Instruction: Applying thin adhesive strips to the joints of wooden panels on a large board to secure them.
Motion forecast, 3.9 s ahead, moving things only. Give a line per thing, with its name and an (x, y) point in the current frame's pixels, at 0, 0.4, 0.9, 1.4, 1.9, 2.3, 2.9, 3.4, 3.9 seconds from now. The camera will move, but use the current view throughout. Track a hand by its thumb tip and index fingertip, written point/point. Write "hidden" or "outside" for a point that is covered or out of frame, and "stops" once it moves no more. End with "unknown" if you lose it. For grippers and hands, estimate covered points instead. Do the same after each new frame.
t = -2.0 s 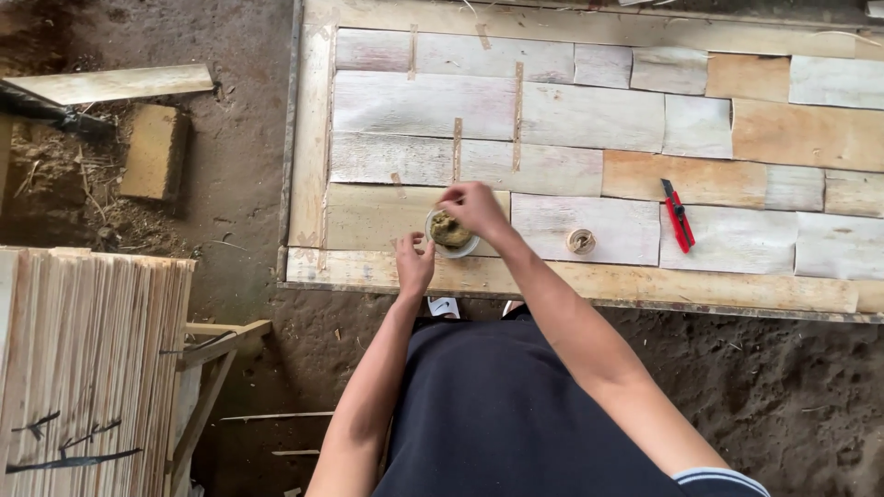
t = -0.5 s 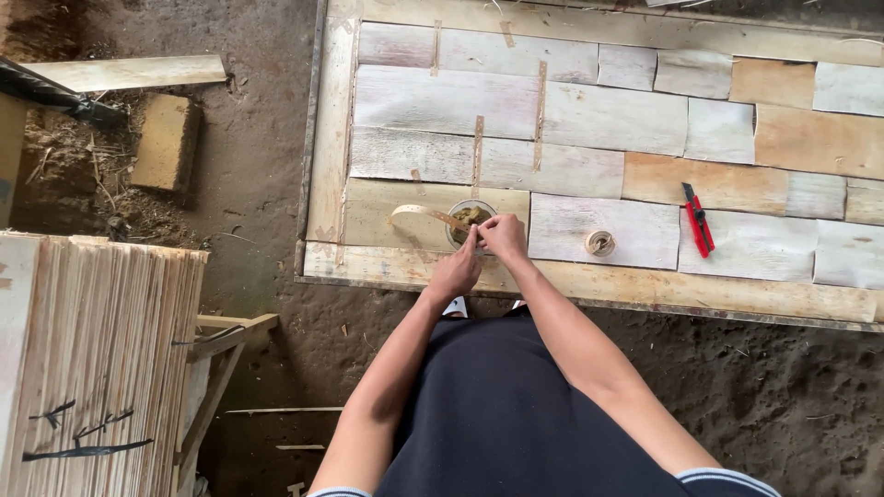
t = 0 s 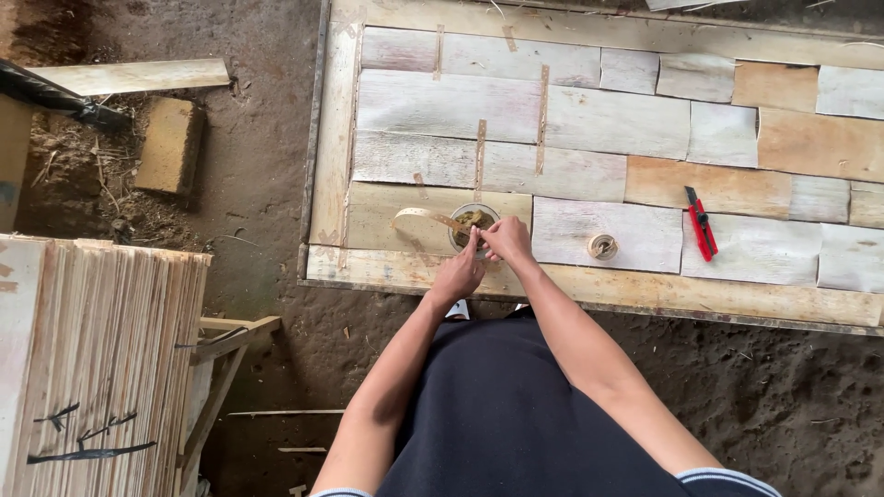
strip of tan perforated adhesive tape: (431, 214) (431, 214) (432, 216) (430, 215) (434, 216) (443, 219) (483, 233) (497, 230) (509, 225)
left hand: (476, 270)/(475, 230) (477, 261)/(482, 234) (488, 274)/(481, 228) (482, 267)/(481, 229) (482, 263)/(479, 230) (465, 260)/(479, 229) stops
right hand: (483, 235)/(483, 241) (488, 233)/(482, 238) (488, 236)/(483, 240) (485, 237)/(482, 240) (488, 237)/(489, 238) (494, 237)/(495, 237) (509, 231)/(511, 232) (525, 223)/(526, 224) (539, 215)/(541, 214)

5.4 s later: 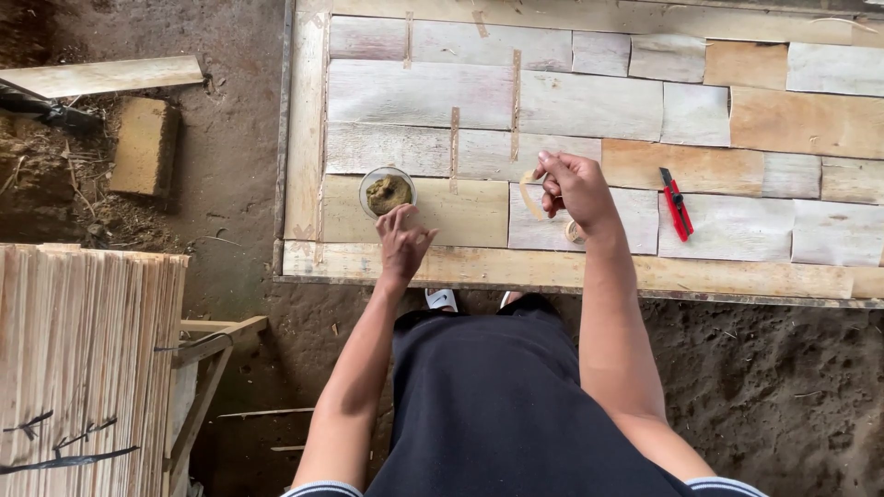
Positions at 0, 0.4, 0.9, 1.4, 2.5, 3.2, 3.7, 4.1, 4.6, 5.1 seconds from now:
strip of tan perforated adhesive tape: (526, 193) (503, 211) (492, 209) (473, 209) (483, 196) (488, 196) (488, 204) (498, 206) (509, 204) (515, 202)
left hand: (437, 230)/(423, 237) (469, 202)/(465, 192) (496, 216)/(487, 180) (480, 196)/(457, 167) (483, 185)/(462, 166) (467, 222)/(463, 193) (469, 226)/(472, 204) (476, 244)/(475, 214) (491, 272)/(485, 242) (507, 262)/(494, 248)
right hand: (542, 156)/(536, 177) (509, 181)/(510, 213) (492, 190)/(500, 218) (497, 193)/(497, 183) (490, 193)/(488, 185) (503, 189)/(505, 184) (507, 192)/(510, 186) (524, 183)/(527, 179) (533, 149)/(534, 145) (528, 150)/(529, 148)

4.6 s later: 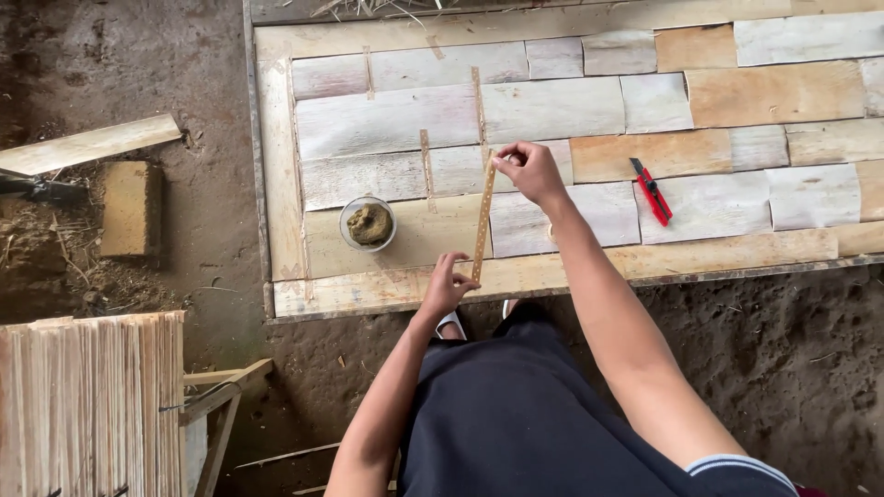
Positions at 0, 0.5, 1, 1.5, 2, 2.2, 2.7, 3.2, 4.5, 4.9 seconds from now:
left hand: (478, 286)/(468, 258) (494, 274)/(479, 262) (505, 268)/(486, 265) (504, 272)/(486, 267) (504, 273)/(488, 268) stops
right hand: (497, 163)/(498, 159) (497, 163)/(497, 161) (487, 165)/(487, 160) (480, 171)/(481, 168) (480, 172)/(482, 168) (480, 172)/(482, 168) (481, 171)/(482, 166) (481, 172)/(483, 167) (483, 170)/(494, 162) (483, 186)/(493, 167)

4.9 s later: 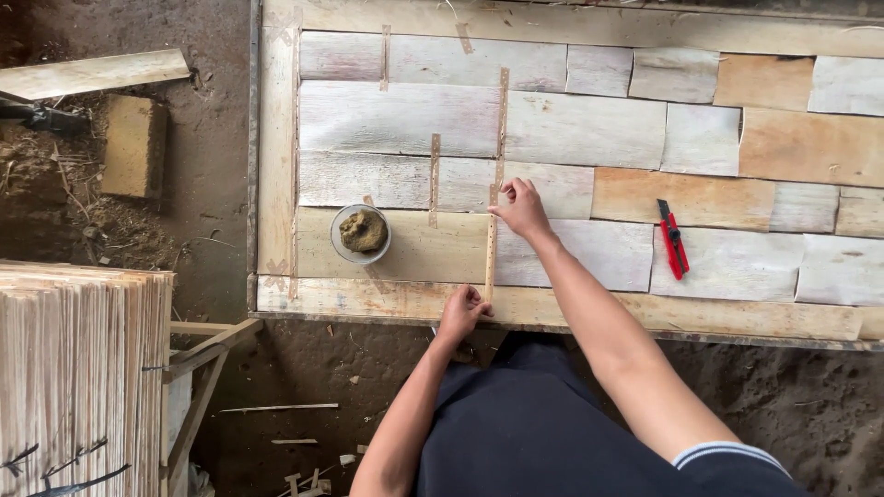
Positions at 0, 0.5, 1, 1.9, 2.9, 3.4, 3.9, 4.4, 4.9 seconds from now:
left hand: (497, 309)/(485, 302) (484, 302)/(480, 299) (482, 297)/(479, 296) (465, 228)/(491, 203) (464, 234)/(491, 217) (469, 237)/(491, 219) (470, 244)/(490, 231) (470, 246)/(490, 237) (463, 269)/(489, 260)
right hand: (490, 212)/(505, 193) (493, 306)/(500, 304) (491, 318)/(493, 316) (488, 309)/(488, 314) stops

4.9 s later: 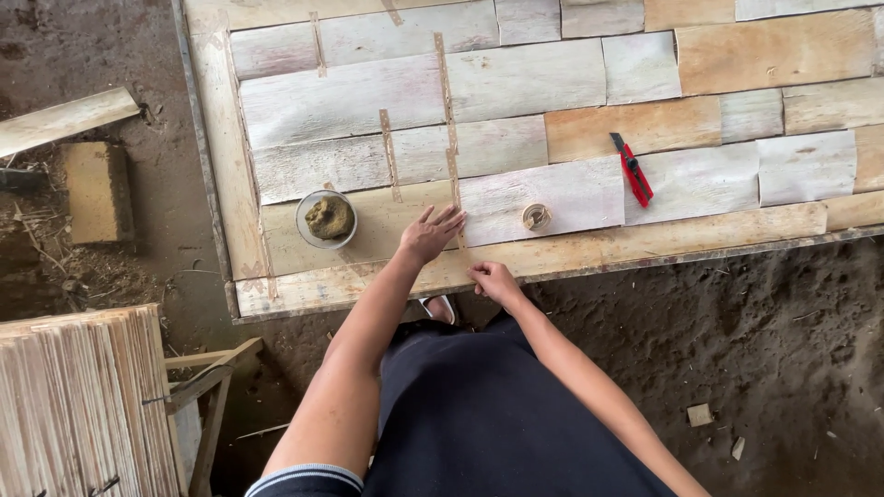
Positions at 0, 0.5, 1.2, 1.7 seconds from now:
left hand: (438, 238)/(462, 226) (439, 254)/(465, 239) (445, 282)/(471, 265) (454, 284)/(471, 268)

